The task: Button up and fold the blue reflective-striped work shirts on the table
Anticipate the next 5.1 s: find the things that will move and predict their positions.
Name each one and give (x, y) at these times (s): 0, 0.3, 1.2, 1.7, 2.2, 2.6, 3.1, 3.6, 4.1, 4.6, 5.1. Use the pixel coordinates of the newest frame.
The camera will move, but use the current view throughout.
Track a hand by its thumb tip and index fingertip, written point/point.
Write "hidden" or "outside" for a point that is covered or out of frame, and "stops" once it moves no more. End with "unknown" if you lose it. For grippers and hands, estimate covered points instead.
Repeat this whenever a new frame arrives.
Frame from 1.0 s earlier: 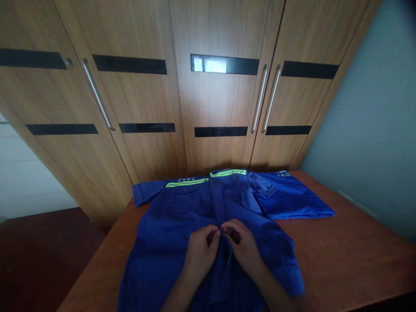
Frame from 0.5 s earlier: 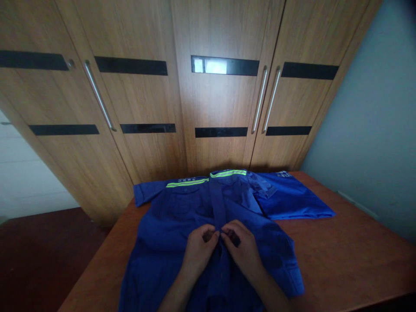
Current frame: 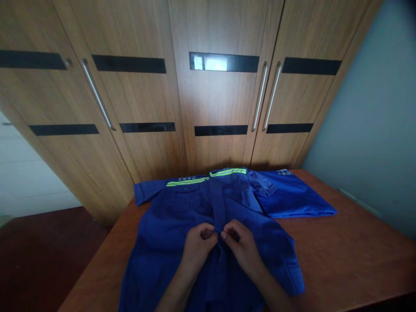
blue work shirt with reflective stripe: (213, 238) (214, 238) (213, 239) (214, 233) (214, 229) (216, 229) (212, 227) stops
left hand: (218, 234)/(218, 235) (222, 234)/(222, 234) (214, 244)/(220, 249) (204, 226)/(210, 223) (207, 208)/(206, 211) (213, 199)/(212, 198) (211, 208)/(208, 205) (208, 205)/(209, 204) (210, 206)/(208, 206) (211, 208)/(209, 207) (211, 211)/(211, 209)
right hand: (223, 233)/(225, 238) (226, 230)/(228, 236) (221, 217)/(219, 210) (219, 223)/(220, 214) (219, 209)/(214, 203) (222, 205)/(219, 199) (217, 206)/(216, 202) (209, 215)/(209, 203) (208, 224)/(206, 202) (216, 210)/(211, 207) (216, 209)/(215, 213)

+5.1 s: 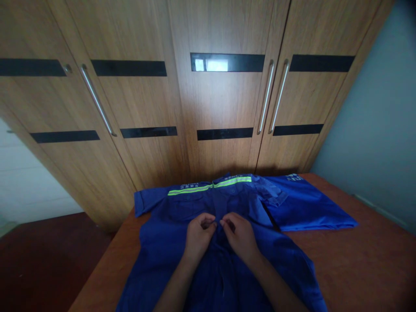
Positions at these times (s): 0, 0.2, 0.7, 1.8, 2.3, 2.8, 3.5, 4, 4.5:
left hand: (217, 224)/(216, 222) (219, 223)/(216, 221) (216, 225)/(215, 223) (220, 225)/(216, 224) (220, 225)/(218, 223) (219, 226)/(217, 237) (206, 214)/(213, 212) (213, 214)/(216, 213) (212, 188)/(211, 189)
right hand: (223, 221)/(221, 227) (223, 218)/(223, 224) (228, 212)/(228, 218) (221, 222)/(220, 225) (223, 220)/(224, 226) (228, 215)/(228, 224) (230, 205)/(226, 203) (229, 205)/(225, 200) (226, 206)/(222, 196)

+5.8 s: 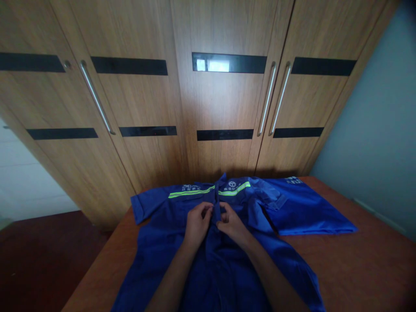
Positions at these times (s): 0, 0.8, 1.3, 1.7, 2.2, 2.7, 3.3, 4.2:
left hand: (211, 209)/(215, 208) (209, 209)/(209, 206) (211, 207)/(208, 207) (212, 206)/(210, 205) (212, 206)/(211, 207) (214, 212)/(213, 209) (215, 211)/(213, 209) (222, 217)/(228, 219)
right hand: (216, 224)/(214, 208) (212, 229)/(209, 206) (213, 222)/(208, 208) (212, 221)/(209, 207) (213, 220)/(211, 205) (217, 215)/(213, 210) (219, 209)/(218, 211) (219, 199)/(218, 199)

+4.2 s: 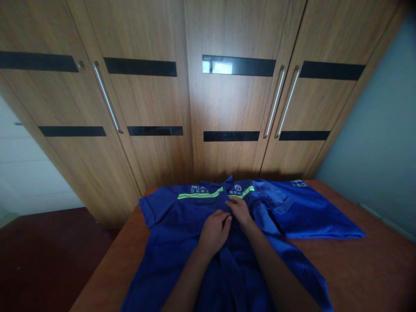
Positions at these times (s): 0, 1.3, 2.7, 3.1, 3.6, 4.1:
left hand: (230, 217)/(235, 220) (221, 191)/(221, 191) (223, 194)/(225, 194) (223, 196)/(227, 195) (225, 198)/(229, 201) (227, 199)/(228, 201)
right hand: (225, 200)/(224, 200) (237, 194)/(235, 188) (230, 201)/(226, 195) (229, 205)/(227, 198) (227, 206)/(224, 192) (224, 210)/(223, 189)

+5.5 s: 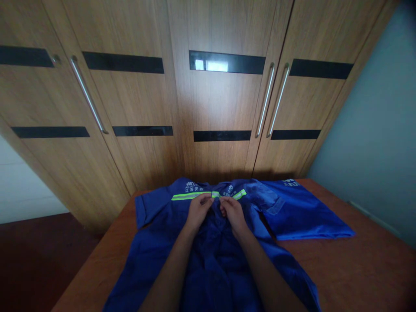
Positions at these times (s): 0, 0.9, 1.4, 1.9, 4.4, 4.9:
left hand: (215, 199)/(214, 197) (205, 209)/(202, 199) (187, 216)/(185, 207) (147, 288)/(151, 256) (144, 214)/(149, 209) (149, 203)/(152, 204)
right hand: (221, 199)/(219, 201) (218, 209)/(217, 204) (221, 210)/(219, 206) (259, 308)/(248, 279) (285, 190)/(285, 191) (262, 193)/(265, 199)

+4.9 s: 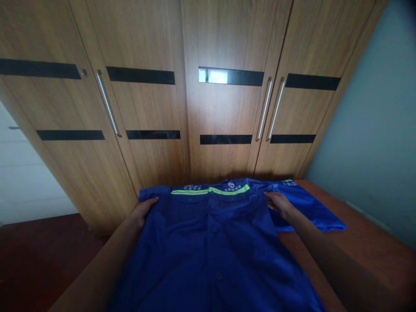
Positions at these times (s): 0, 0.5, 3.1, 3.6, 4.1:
right hand: (263, 191)/(266, 196) (264, 177)/(264, 180) unknown

